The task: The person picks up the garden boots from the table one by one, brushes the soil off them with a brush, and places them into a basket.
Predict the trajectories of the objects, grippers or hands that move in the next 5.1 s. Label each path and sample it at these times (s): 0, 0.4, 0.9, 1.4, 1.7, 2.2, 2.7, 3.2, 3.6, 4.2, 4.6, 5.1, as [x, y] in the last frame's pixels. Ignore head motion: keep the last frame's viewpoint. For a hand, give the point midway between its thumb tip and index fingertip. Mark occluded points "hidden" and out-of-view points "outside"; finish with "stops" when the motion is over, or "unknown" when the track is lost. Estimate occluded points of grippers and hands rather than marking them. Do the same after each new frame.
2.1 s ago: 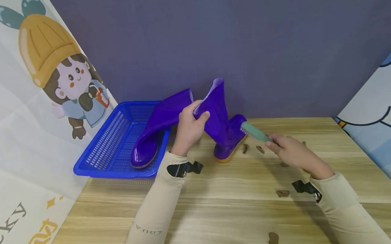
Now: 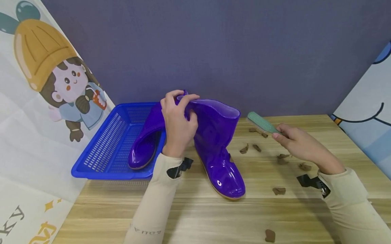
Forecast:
purple rubber boot: [215, 146] [218, 150] [220, 148] [219, 143] [224, 135] stops
green scrubbing brush: [266, 125] [266, 126] [265, 126] [264, 126] [264, 125] [251, 125] [244, 113] [229, 119] [231, 118] [235, 116] [240, 113] [229, 118]
left hand: [198, 104] [224, 119] [215, 112] [218, 120] [216, 111] [214, 112] [213, 113] [214, 109] [213, 110] stops
right hand: [278, 137] [279, 137] [278, 137] [277, 137] [276, 137] [263, 140] [250, 127] [236, 132] [239, 133] [244, 132] [244, 127] [238, 134]

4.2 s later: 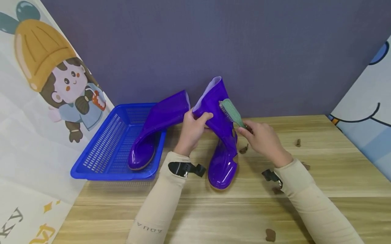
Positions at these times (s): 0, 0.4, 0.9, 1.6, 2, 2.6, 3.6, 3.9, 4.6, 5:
green scrubbing brush: [235, 117] [240, 113] [229, 118] [241, 113] [244, 110] [232, 115] [239, 133] [238, 133] [246, 136] [249, 135]
left hand: [214, 111] [213, 111] [213, 113] [214, 114] [213, 114] [213, 112] [204, 108] [210, 110] [209, 107] [208, 107]
right hand: [244, 132] [244, 127] [238, 134] [248, 128] [249, 126] [243, 133] [250, 149] [250, 149] [259, 151] [261, 148]

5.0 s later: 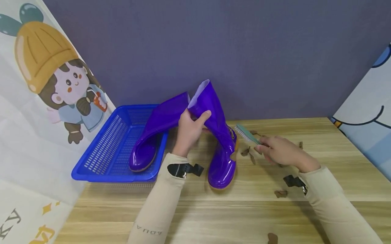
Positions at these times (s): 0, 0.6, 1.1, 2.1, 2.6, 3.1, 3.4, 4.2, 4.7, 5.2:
green scrubbing brush: [250, 138] [244, 138] [249, 137] [253, 141] [247, 138] [260, 142] [261, 132] [256, 127] [256, 125] [252, 136]
left hand: [209, 109] [208, 112] [208, 113] [208, 113] [208, 112] [208, 112] [207, 112] [219, 124] [220, 121] [219, 116]
right hand: [262, 151] [254, 153] [258, 150] [265, 154] [261, 153] [268, 150] [274, 144] [267, 141] [268, 140] [262, 148]

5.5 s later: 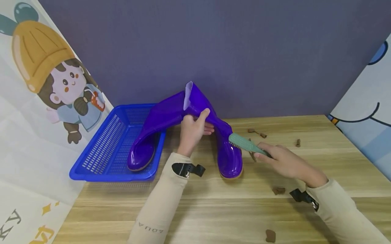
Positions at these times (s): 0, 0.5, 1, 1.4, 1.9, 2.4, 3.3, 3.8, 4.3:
green scrubbing brush: [249, 146] [254, 147] [257, 148] [262, 141] [248, 144] [256, 148] [257, 137] [253, 150] [259, 154]
left hand: [212, 114] [207, 113] [206, 110] [203, 107] stops
right hand: [259, 157] [264, 155] [269, 152] [271, 148] [256, 152] [267, 152] [267, 147] [265, 163] [274, 167]

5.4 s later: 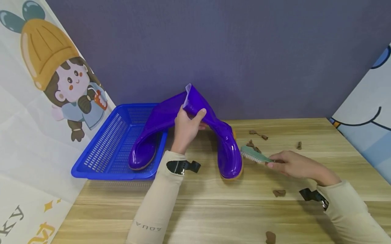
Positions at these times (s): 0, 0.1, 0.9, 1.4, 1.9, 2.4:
purple rubber boot: [222, 131] [222, 132] [223, 132] [213, 131] [216, 130] hidden
green scrubbing brush: [259, 157] [260, 160] [265, 151] [265, 149] [265, 149] hidden
right hand: [270, 167] [271, 169] [276, 157] [276, 154] [275, 154] unknown

